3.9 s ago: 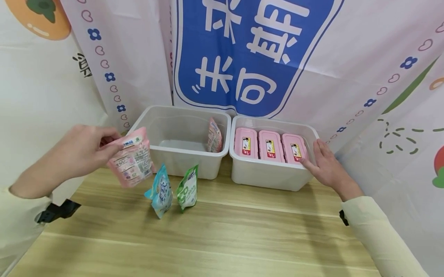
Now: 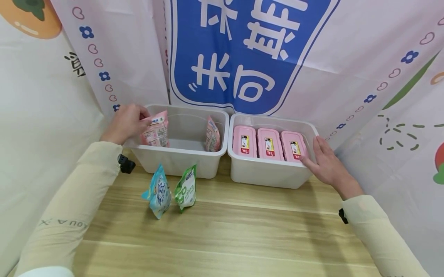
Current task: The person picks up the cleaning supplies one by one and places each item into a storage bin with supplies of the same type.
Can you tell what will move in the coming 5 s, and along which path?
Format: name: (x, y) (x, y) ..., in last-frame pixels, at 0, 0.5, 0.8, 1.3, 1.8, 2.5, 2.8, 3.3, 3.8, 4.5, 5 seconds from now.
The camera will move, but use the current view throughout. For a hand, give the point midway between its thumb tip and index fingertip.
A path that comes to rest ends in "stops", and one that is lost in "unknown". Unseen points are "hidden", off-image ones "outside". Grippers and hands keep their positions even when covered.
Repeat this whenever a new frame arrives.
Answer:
left hand: (146, 122) (147, 126) (147, 127) (145, 129) (145, 131) (145, 133) (144, 133) (141, 127) (140, 134) (142, 153) (146, 170)

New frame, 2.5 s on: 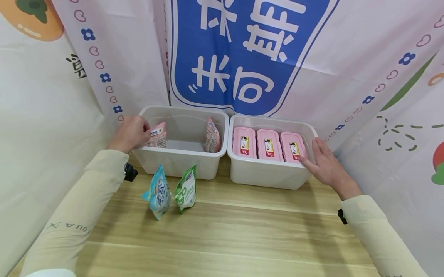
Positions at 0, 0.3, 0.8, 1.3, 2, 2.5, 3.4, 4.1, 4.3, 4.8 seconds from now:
left hand: (145, 134) (145, 134) (142, 128) (141, 135) (142, 154) (146, 170) (149, 186) (147, 187) (146, 186) (145, 183)

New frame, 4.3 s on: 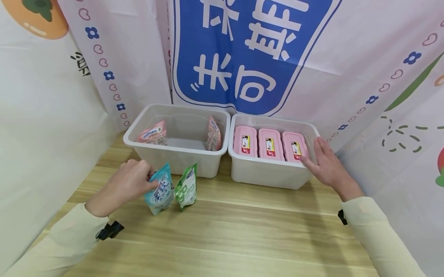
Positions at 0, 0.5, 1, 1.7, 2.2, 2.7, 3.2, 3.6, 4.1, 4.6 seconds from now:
blue detergent pouch: (160, 189) (158, 188) (157, 185) (154, 177) (153, 168) (151, 158) (148, 146) (146, 135) (150, 119) (157, 112)
left hand: (147, 183) (146, 180) (145, 177) (144, 167) (142, 157) (141, 145) (136, 131) (133, 117) (137, 99) (145, 92)

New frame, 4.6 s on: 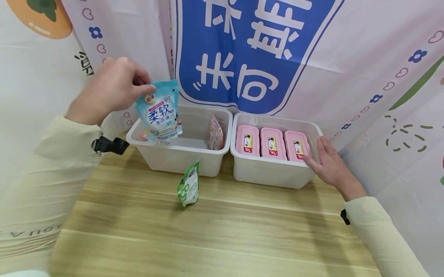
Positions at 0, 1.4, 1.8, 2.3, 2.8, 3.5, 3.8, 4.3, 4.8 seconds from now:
blue detergent pouch: (160, 112) (170, 122) (169, 126) (170, 131) (174, 135) (177, 137) (177, 138) (177, 138) (173, 138)
left hand: (147, 91) (162, 108) (161, 112) (163, 122) (166, 128) (168, 132) (168, 133) (166, 133) (162, 126)

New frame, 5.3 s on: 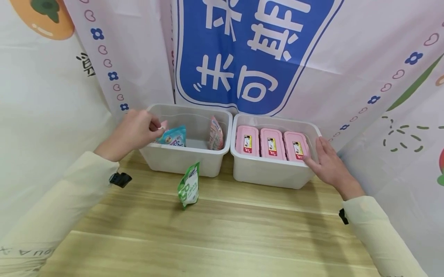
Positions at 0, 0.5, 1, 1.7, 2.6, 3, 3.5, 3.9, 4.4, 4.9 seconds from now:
left hand: (158, 130) (158, 144) (164, 161) (176, 177) (178, 183) (177, 183) (174, 180) (174, 179) (176, 173) (175, 166)

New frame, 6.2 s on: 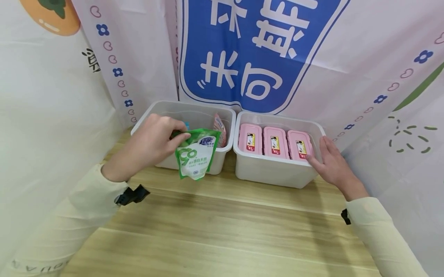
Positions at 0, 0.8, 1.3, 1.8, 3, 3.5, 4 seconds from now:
green and white detergent pouch: (197, 153) (204, 132) (205, 118) (202, 111) (196, 121) (198, 128) (199, 133)
left hand: (183, 138) (190, 111) (192, 97) (189, 91) (182, 103) (186, 114) (188, 120)

